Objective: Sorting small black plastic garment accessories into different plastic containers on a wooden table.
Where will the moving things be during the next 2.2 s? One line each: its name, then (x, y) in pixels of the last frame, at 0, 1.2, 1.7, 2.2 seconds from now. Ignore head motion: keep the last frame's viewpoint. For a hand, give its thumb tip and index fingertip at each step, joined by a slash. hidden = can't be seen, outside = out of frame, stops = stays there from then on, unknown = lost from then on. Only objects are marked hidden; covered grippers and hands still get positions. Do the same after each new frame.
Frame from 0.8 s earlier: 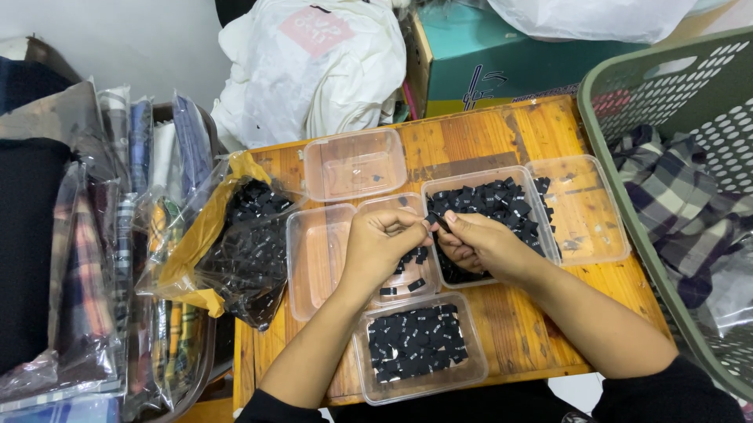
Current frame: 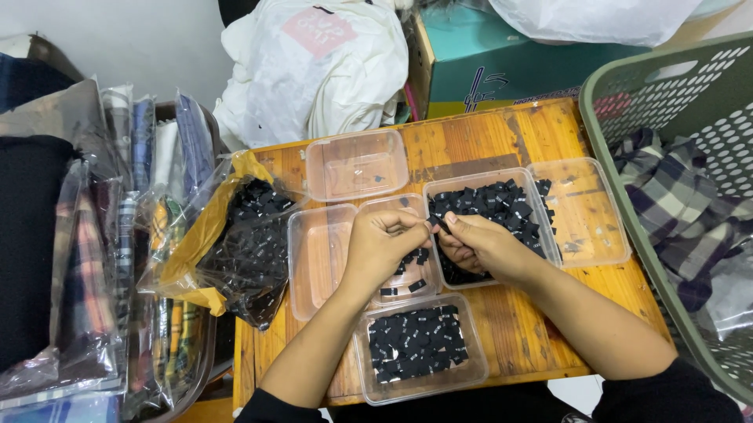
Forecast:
small black thread snips: (444, 224) (451, 217) (489, 210) (472, 245)
right hand: (447, 210)/(454, 244) (457, 202)/(459, 239) (450, 215)/(452, 210) (440, 229)/(441, 230)

